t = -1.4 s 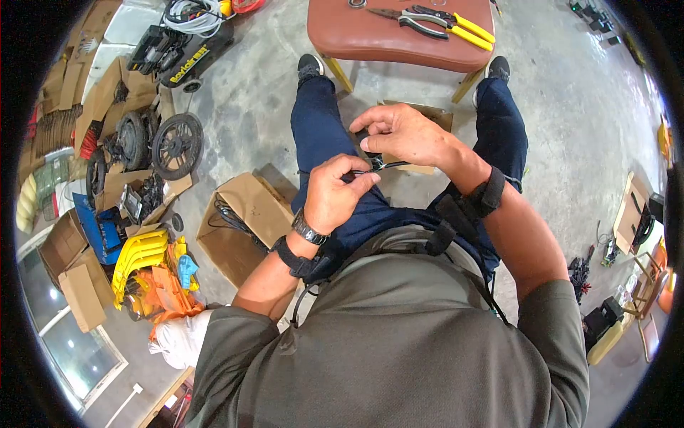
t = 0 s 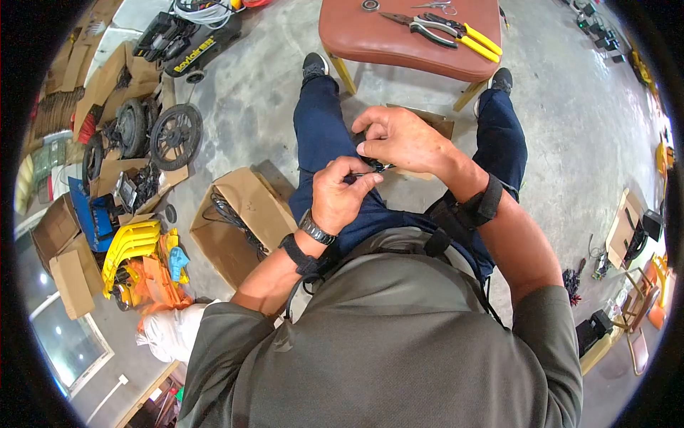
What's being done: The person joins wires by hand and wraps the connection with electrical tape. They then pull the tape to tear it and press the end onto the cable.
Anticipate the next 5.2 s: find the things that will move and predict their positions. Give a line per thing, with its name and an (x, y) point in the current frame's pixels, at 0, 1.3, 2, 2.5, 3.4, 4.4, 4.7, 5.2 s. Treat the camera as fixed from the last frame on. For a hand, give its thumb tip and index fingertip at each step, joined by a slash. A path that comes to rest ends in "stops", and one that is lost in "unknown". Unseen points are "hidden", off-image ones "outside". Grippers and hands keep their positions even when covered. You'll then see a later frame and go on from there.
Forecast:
black cable with blue connector: (379, 169) (352, 173) (388, 171) (386, 167) (395, 172) (401, 174) (398, 183) (395, 180)
roll of black electrical tape: (362, 143) (364, 169) (375, 184) (380, 192) (400, 203) (407, 203) (397, 197) (397, 196)
left hand: (375, 177)/(365, 173) (368, 174)/(366, 160) (366, 181)/(380, 167) (371, 173)/(378, 162) (388, 179)/(393, 168) (388, 179)/(392, 170) (389, 190)/(391, 186) (389, 190)/(384, 185)
right hand: (366, 149)/(361, 131) (380, 184)/(350, 158) (399, 223)/(376, 200) (397, 232)/(383, 194) (400, 187)/(392, 187) (397, 195)/(391, 191) (395, 194)/(398, 196) (394, 192)/(394, 178)

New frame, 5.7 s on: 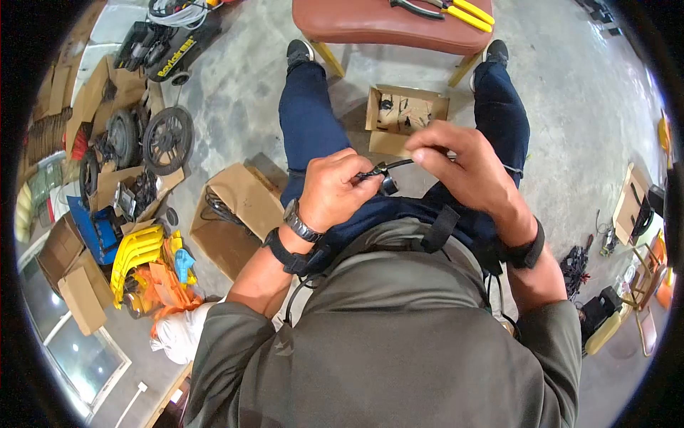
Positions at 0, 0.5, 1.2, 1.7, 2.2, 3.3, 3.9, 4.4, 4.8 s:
black cable with blue connector: (383, 168) (376, 171) (375, 163) (375, 161) (375, 161) (373, 158) (380, 162) (383, 171) (384, 180)
roll of black electrical tape: (389, 185) (368, 155) (379, 124) (389, 118) (391, 129) (379, 189) (390, 198) (395, 207) (390, 198)
left hand: (377, 178)/(367, 173) (374, 178)/(364, 171) (370, 174)/(365, 166) (374, 171)/(369, 162) (374, 172)/(371, 160) (366, 168)/(367, 156) (372, 172)/(372, 161) (376, 181)/(375, 170) (383, 194)/(381, 184)
right hand: (416, 162)/(412, 151) (372, 156)/(365, 145) (384, 131)/(377, 112) (401, 133)/(392, 103) (405, 149)/(394, 112) (399, 192)/(397, 178) (386, 175)/(383, 187) (387, 189)/(392, 200) (388, 181)/(385, 179)

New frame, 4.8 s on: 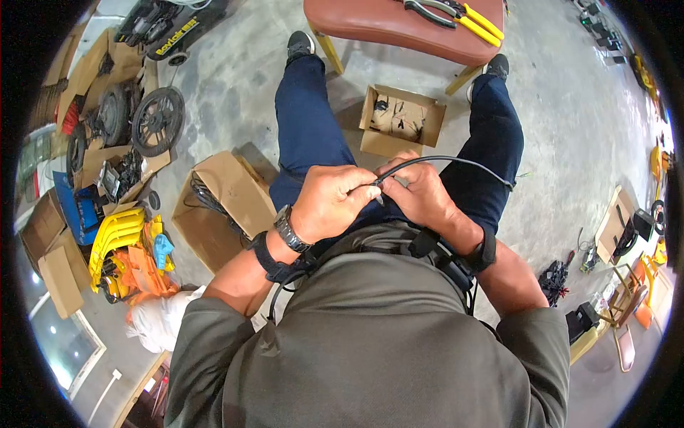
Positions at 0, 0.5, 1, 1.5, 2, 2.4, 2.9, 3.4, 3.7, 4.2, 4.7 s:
black cable with blue connector: (379, 180) (379, 170) (372, 166) (363, 165) (376, 185) (388, 204) (398, 169) (392, 160) (394, 165) stops
roll of black electrical tape: (383, 198) (384, 163) (373, 177) (372, 172) (389, 192) (393, 220) (400, 178) (397, 171) (396, 171) (396, 174) (398, 179)
left hand: (378, 193)/(376, 183) (372, 178)/(369, 168) (365, 176)/(363, 158) (346, 158)/(353, 145) (358, 191)/(356, 196) (369, 219)/(362, 211) (383, 179)/(378, 172) (381, 169)/(379, 161) (385, 169)/(383, 160) (386, 171)/(386, 165) (385, 176)/(384, 174)
right hand: (382, 181)/(380, 179) (398, 206)/(395, 196) (376, 145)/(369, 140) (381, 169)/(374, 156) (394, 189)/(394, 179) (403, 206)/(404, 202) (411, 170)/(408, 169) (404, 165)/(400, 156) (403, 168)/(400, 159) (402, 171)/(398, 162) (401, 177)/(399, 168)

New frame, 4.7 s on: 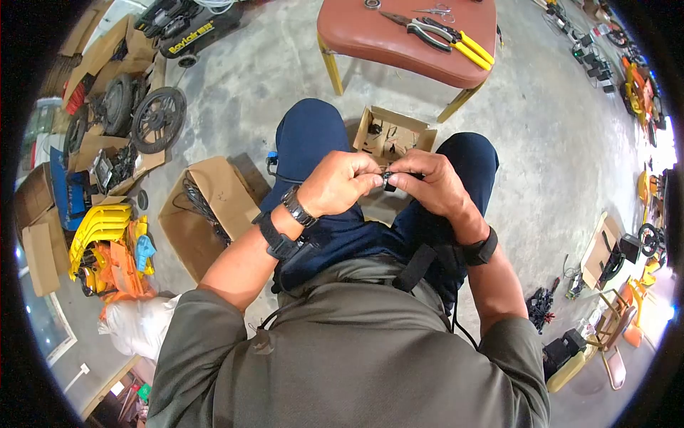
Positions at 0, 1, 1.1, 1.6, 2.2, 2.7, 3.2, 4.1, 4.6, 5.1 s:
left hand: (377, 181)/(376, 180) (383, 183)/(377, 178) (379, 181)/(373, 177) (376, 172)/(376, 165) (372, 163)/(374, 159) (373, 167)/(375, 161) (372, 169)/(372, 162) (370, 166)/(370, 162) (366, 170)/(366, 166) (366, 170)/(364, 168)
right hand: (392, 182)/(391, 173) (401, 180)/(399, 176) (396, 179)/(394, 178) (400, 167)/(397, 158) (391, 168)/(390, 164) (387, 169)/(386, 161) (390, 163)/(387, 160) (386, 160)/(384, 161) (387, 158)/(383, 160) (381, 163)/(377, 160)

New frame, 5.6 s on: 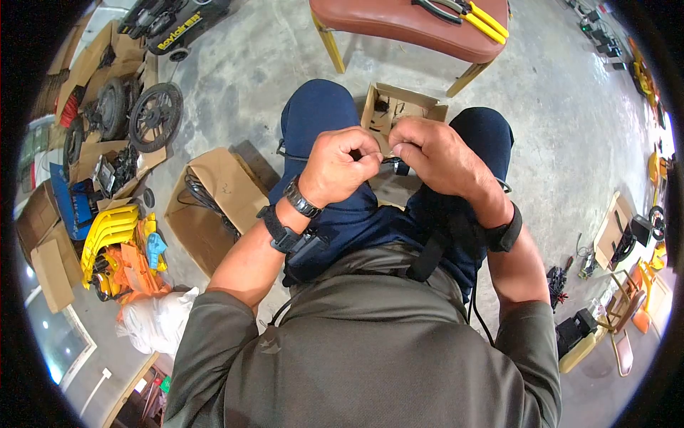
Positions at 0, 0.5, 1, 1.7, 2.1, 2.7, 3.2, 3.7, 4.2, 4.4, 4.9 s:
black cable with blue connector: (388, 159) (388, 158) (404, 159) (379, 156) (377, 157) (374, 154) (371, 154) (386, 153) (391, 151) (390, 148) (385, 149)
left hand: (375, 158)/(375, 156) (372, 154)/(374, 156) (376, 148)/(378, 150) (369, 135)/(377, 118) (370, 137)/(378, 121) (365, 128)/(375, 116) (366, 128)/(375, 112) (373, 148)/(378, 138) (382, 148)/(381, 145) (379, 147)/(379, 144) (381, 138)/(382, 136)
right hand: (402, 147)/(398, 145) (403, 152)/(402, 149) (396, 160)/(395, 157) (400, 155)/(384, 147) (391, 152)/(391, 147) (383, 143)/(389, 139) (384, 151)/(392, 140) (400, 149)/(396, 144) (396, 137)/(396, 136) (398, 137)/(400, 136) (392, 147)/(392, 144)

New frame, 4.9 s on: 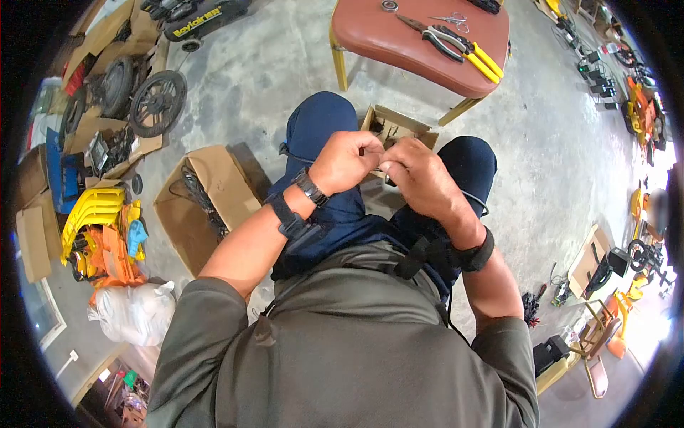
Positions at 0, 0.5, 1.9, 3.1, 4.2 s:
black cable with blue connector: (383, 166) (388, 172) (368, 188) (388, 165) (388, 189)
roll of black electrical tape: (390, 180) (390, 181) (373, 202) (396, 175) (393, 204)
left hand: (379, 156)/(380, 154) (362, 161)/(363, 155) (362, 179)/(368, 181) (380, 157)/(383, 161) (380, 172)/(374, 181)
right hand: (390, 165)/(390, 162) (409, 180)/(408, 170) (390, 190)/(381, 180) (414, 163)/(392, 153) (414, 195)/(405, 184)

